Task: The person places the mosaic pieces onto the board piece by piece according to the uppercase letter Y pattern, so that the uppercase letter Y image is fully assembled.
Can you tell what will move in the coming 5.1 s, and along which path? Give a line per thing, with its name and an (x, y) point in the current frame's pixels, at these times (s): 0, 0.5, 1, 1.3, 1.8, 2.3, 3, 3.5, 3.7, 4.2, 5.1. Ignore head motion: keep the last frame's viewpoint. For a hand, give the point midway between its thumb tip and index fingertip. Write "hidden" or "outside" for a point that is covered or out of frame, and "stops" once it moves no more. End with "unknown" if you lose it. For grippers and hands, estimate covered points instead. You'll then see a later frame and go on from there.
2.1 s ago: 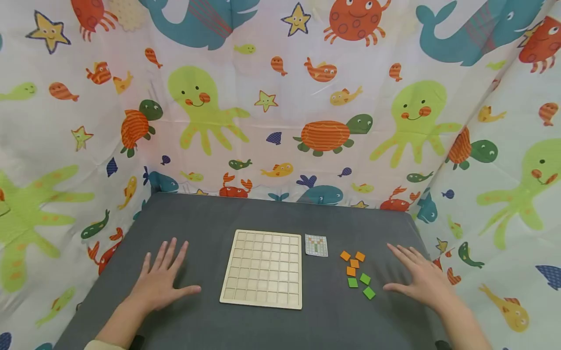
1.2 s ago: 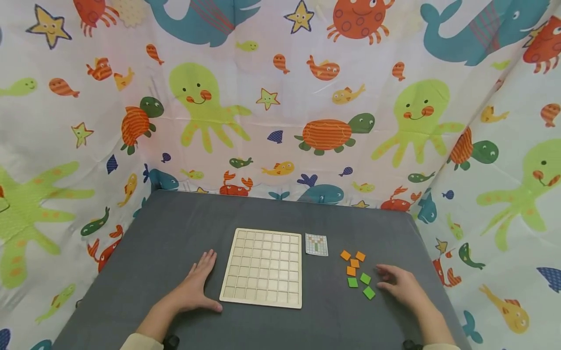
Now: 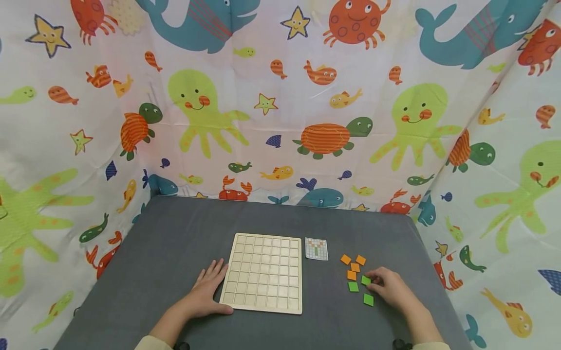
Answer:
green square tile: (366, 281) (365, 270) (356, 265) (349, 265) (331, 264) (314, 266) (293, 271) (280, 279) (276, 281) (268, 282) (262, 289)
right hand: (366, 281) (365, 270) (356, 265) (349, 265) (333, 265) (316, 266) (296, 271) (283, 279) (279, 281) (270, 282) (265, 288)

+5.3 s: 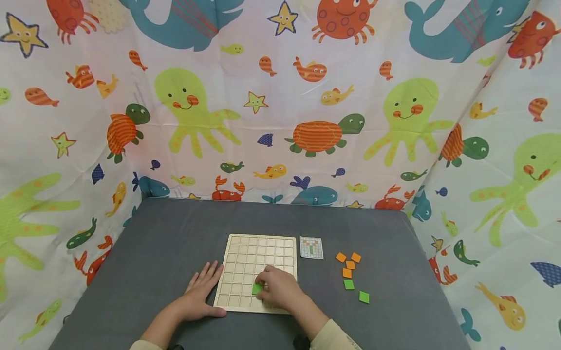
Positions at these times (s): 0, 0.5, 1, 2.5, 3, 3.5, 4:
right hand: (259, 289) (265, 281) (285, 276) (329, 275) (349, 279) (365, 291) (364, 297)

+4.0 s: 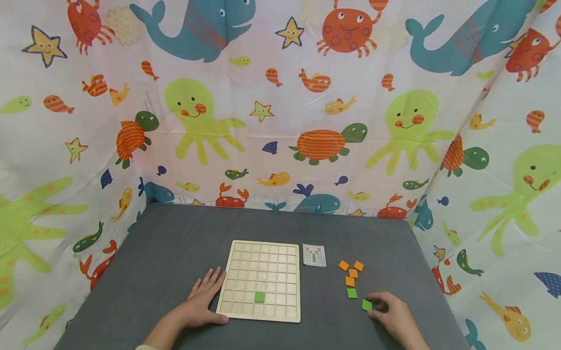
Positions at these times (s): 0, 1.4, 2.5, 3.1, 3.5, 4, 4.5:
green square tile: (367, 305) (346, 282) (312, 272) (294, 272) (282, 274) (267, 279) (263, 285)
right hand: (367, 305) (347, 282) (314, 272) (296, 271) (283, 273) (268, 279) (266, 284)

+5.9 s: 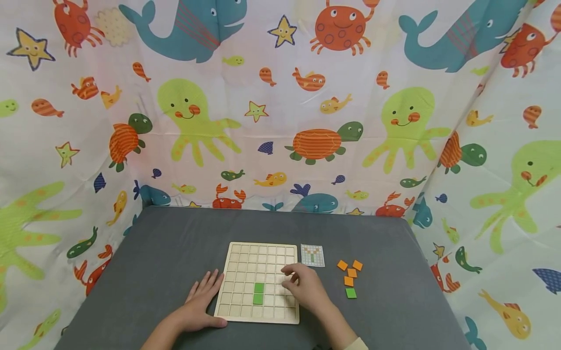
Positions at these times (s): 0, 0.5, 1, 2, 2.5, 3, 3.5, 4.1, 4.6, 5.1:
green square tile: (351, 293) (351, 293) (351, 293) (351, 293) (350, 294) (348, 296) (346, 296) (341, 288) (328, 280) (314, 275)
right hand: (284, 275) (303, 276) (318, 274) (353, 290) (352, 293) (350, 295) (347, 296) (341, 288) (328, 281) (314, 276)

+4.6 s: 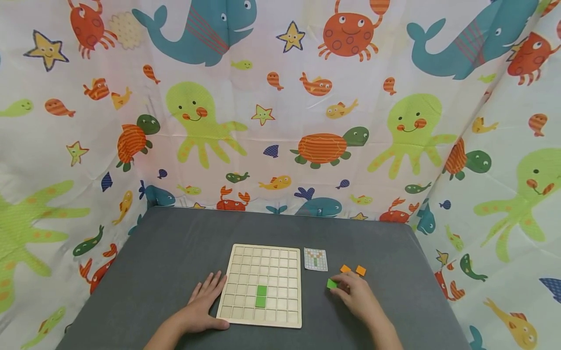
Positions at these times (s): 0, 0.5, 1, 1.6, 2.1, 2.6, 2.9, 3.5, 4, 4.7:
green square tile: (331, 284) (317, 279) (303, 274) (289, 271) (273, 272) (266, 275) (264, 279) stops
right hand: (332, 285) (317, 280) (304, 274) (290, 270) (276, 271) (267, 274) (264, 277) (264, 277) (268, 272) (286, 268)

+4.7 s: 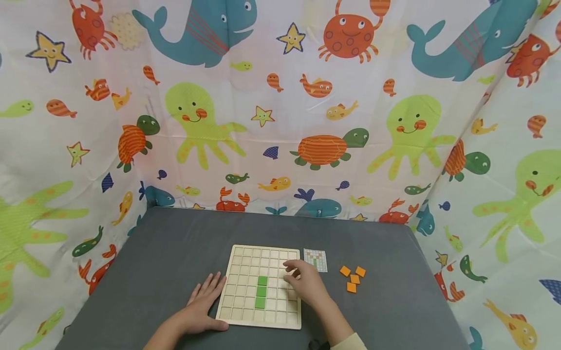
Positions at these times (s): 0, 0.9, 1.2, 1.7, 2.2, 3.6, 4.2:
right hand: (286, 269) (315, 268) (324, 269) (340, 269) (353, 269) (361, 271) (360, 268)

